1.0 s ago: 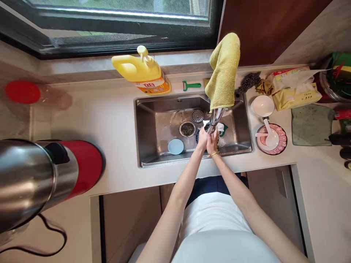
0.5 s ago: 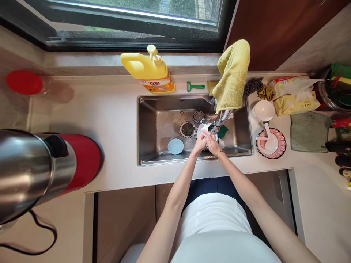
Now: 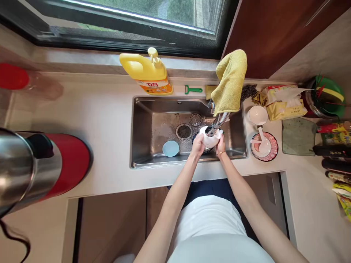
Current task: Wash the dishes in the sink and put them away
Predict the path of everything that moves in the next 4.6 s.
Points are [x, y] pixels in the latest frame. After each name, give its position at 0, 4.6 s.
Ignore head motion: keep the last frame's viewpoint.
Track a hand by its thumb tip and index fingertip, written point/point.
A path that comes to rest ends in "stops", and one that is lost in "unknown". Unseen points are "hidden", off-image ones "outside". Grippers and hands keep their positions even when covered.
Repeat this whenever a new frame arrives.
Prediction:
white bowl: [210, 137] [262, 114]
left hand: [206, 133]/[206, 133] [203, 140]/[201, 133]
right hand: [221, 133]/[217, 132] [207, 143]/[204, 143]

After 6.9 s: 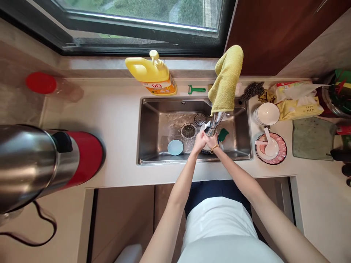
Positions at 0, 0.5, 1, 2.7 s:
left hand: [209, 136]/[210, 137] [208, 136]/[208, 137] [209, 133]/[209, 132] [194, 133]/[200, 135]

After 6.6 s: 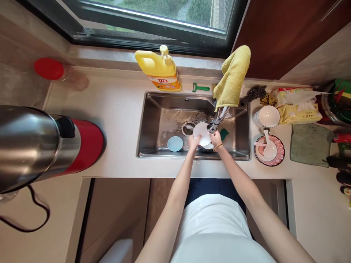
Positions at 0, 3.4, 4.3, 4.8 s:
white bowl: [202, 134] [211, 137] [197, 132] [220, 138]
left hand: [202, 136]/[201, 135] [204, 133]/[205, 128] [196, 134]/[188, 127] [206, 134]/[204, 131]

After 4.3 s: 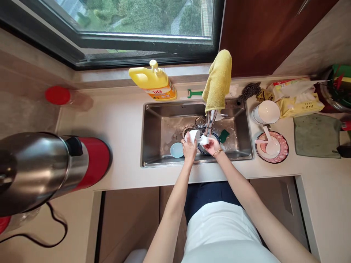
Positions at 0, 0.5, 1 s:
white bowl: [193, 137] [217, 140] [217, 140]
white ceramic spoon: [204, 140] [205, 137] [210, 136]
left hand: [195, 139]/[187, 132] [205, 137]/[203, 135] [209, 136]/[209, 137]

